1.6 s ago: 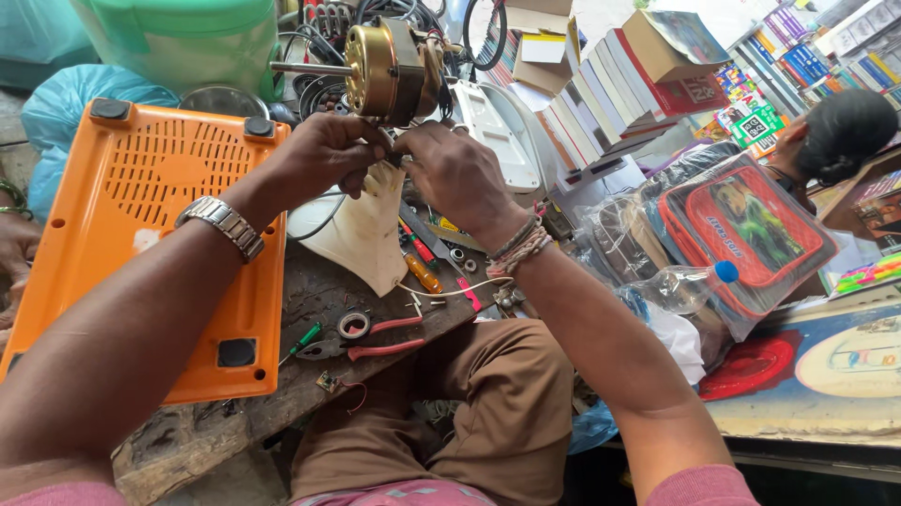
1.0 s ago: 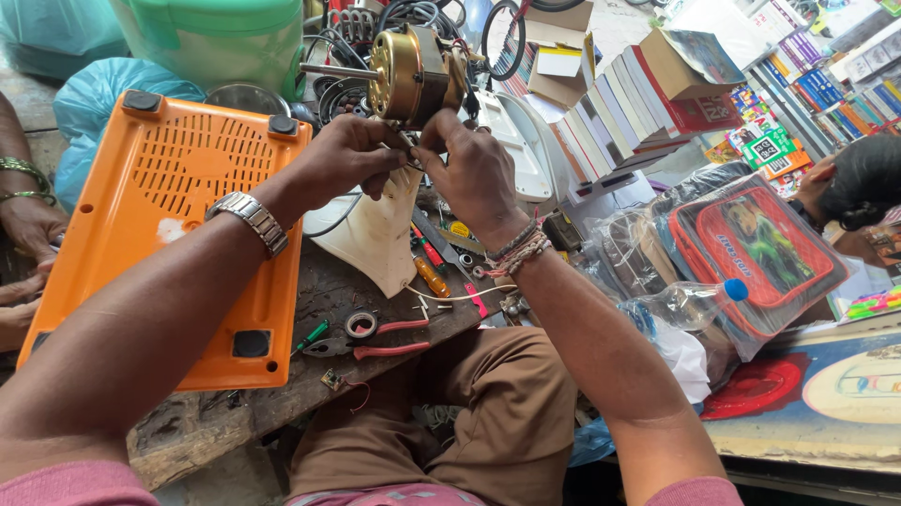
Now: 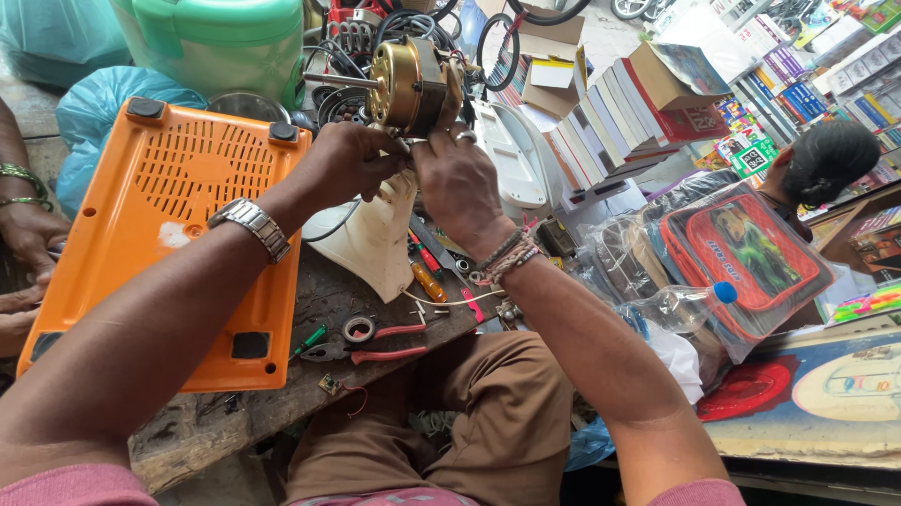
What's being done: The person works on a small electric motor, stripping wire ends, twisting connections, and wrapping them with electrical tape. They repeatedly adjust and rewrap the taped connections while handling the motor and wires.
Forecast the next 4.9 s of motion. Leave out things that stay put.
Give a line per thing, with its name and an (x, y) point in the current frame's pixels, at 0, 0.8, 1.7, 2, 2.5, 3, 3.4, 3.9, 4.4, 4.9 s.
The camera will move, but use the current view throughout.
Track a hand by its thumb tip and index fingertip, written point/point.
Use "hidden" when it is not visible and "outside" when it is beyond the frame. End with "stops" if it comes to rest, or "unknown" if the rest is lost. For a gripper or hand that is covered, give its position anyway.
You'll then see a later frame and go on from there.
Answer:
roll of black electrical tape: (359, 330) (359, 330) (359, 330) (359, 330) (359, 330) (367, 326) (375, 325) (416, 332) (393, 315) (384, 340)
bunch of thin motor wires: (405, 146) (406, 149) (413, 149) (418, 149) (418, 166) stops
left hand: (401, 163)/(406, 159) (401, 159)/(406, 161) (403, 158)/(407, 162) (397, 156)/(401, 155) (387, 154)/(365, 171) (370, 361)/(369, 335) (380, 348)/(379, 333) (422, 356)/(426, 335) (406, 335)/(397, 323) (404, 349)/(391, 336)
right hand: (425, 161)/(423, 155) (417, 165)/(417, 156) (425, 167)/(422, 163) (457, 180)/(458, 169) (452, 312)/(451, 303) (445, 329)/(442, 320) (434, 330)/(436, 306) (436, 326)/(423, 317) (430, 341)/(420, 341) (430, 331)/(425, 334)

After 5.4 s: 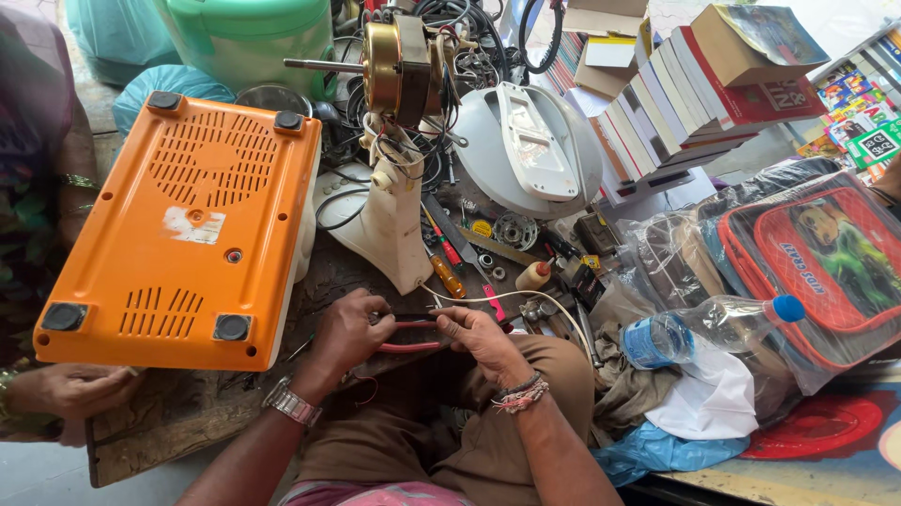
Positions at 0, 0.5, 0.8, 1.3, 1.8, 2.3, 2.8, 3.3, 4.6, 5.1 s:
roll of black electrical tape: (376, 319) hidden hidden hidden (401, 373) (387, 352) (376, 335) stops
strip of black electrical tape: (414, 318) (423, 325) (425, 332) (429, 345) (434, 360) (449, 291) (461, 257) (390, 140) (404, 127) (389, 133)
left hand: (391, 320)/(386, 314) (401, 328)/(397, 323) (410, 354)/(412, 331) (409, 377)/(396, 363) (410, 345)/(414, 358) (396, 329)/(396, 280) (361, 233)/(356, 234) (379, 139)/(379, 155) (379, 150)/(386, 147) (384, 150)/(392, 149)
right hand: (441, 320)/(431, 315) (427, 338)/(434, 303) (412, 371)/(408, 318) (410, 381)/(412, 371) (448, 357)/(448, 369) (426, 342)/(425, 302) (430, 254)/(467, 201) (394, 168)/(391, 107) (414, 150)/(421, 111) (406, 161)/(388, 128)

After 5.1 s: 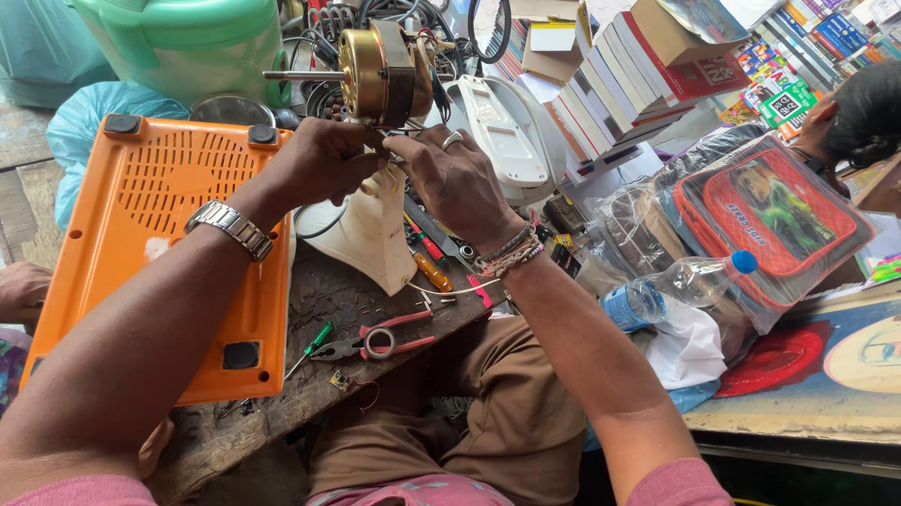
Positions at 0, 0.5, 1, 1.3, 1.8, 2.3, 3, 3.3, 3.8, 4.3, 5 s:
strip of black electrical tape: (393, 142) (401, 144) (415, 170) (420, 162) (410, 161) (416, 161) (401, 146) (402, 138) (397, 155) (401, 143) (408, 153)
bunch of thin motor wires: (389, 145) (396, 149) (408, 148) (407, 148) (402, 146) (404, 148) (396, 144) (396, 148) (401, 137) (400, 139) (397, 144)
right hand: (408, 168)/(394, 138) (407, 168)/(407, 131) (469, 214)/(440, 192) (420, 173)/(413, 148) (457, 166)/(423, 173) (416, 182)/(411, 158) (404, 160)/(399, 130) (404, 157)/(411, 102) (414, 150)/(444, 110) (413, 138)/(430, 125) (412, 168)/(425, 154)

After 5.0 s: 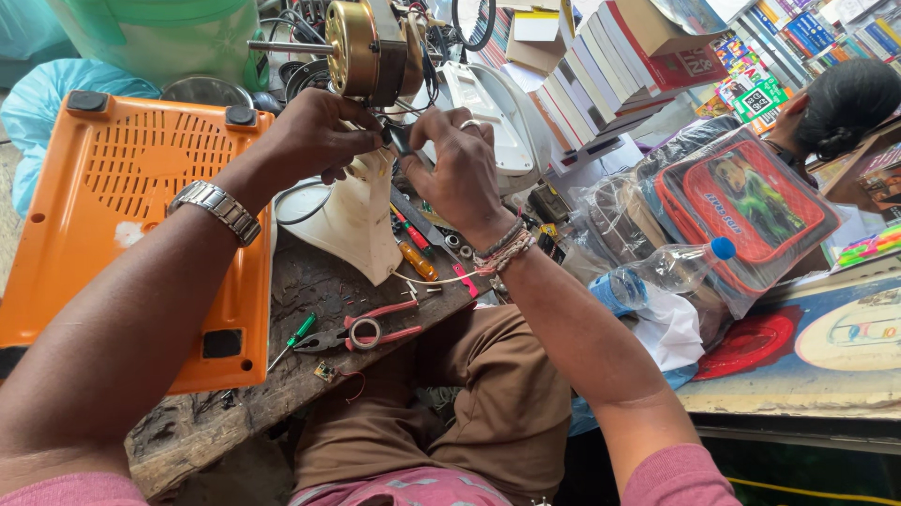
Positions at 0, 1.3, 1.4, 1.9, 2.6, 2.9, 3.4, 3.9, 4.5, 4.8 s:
strip of black electrical tape: (398, 139) (389, 127) (386, 129) (393, 130) (387, 129) stops
right hand: (402, 154)/(416, 140) (404, 148)/(398, 137) (408, 144)/(400, 135) (406, 137)/(400, 129) (407, 143)/(399, 129) (400, 147)/(392, 134) (379, 128)/(402, 136) (399, 156)/(382, 133) (394, 140)/(402, 126) (398, 142)/(388, 128)

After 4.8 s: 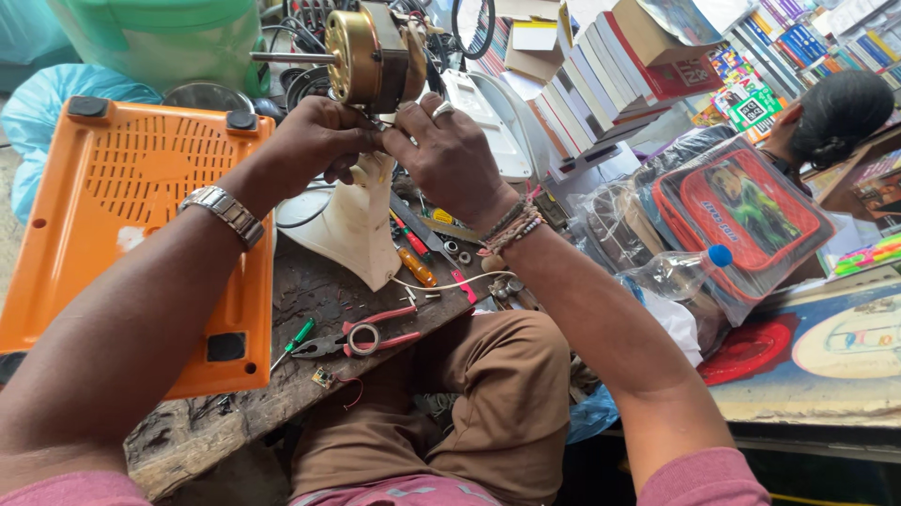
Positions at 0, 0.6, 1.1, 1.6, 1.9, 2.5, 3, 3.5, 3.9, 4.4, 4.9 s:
right hand: (398, 149)/(389, 135) (422, 108)/(427, 112) (414, 143)/(427, 131) (396, 148)/(397, 137) (397, 149)/(399, 142) (405, 139)/(399, 128) (400, 141)/(406, 121) (402, 148)/(404, 137) (403, 135)/(403, 109) (395, 141)/(387, 126) (394, 147)/(384, 133)

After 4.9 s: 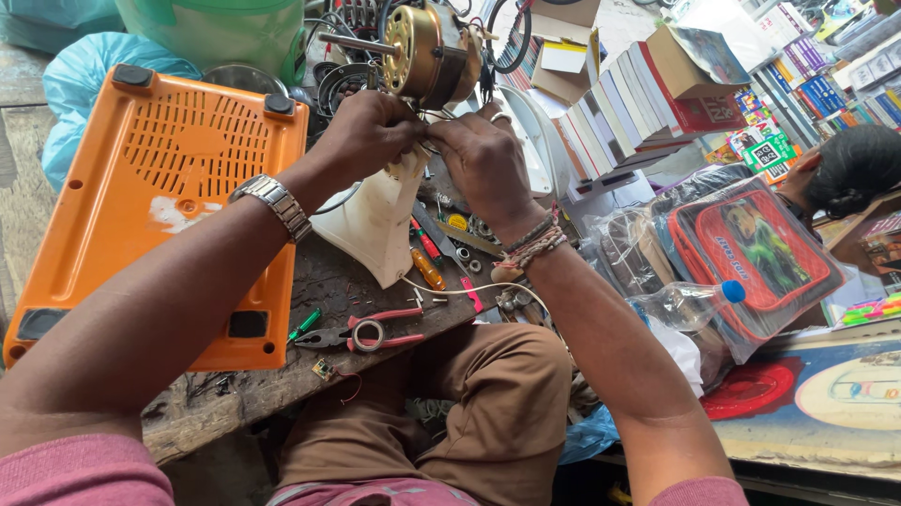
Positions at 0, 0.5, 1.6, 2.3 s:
right hand: (438, 144)/(430, 130) (442, 143)/(439, 134) (441, 140)/(440, 125) (461, 170)/(467, 135)

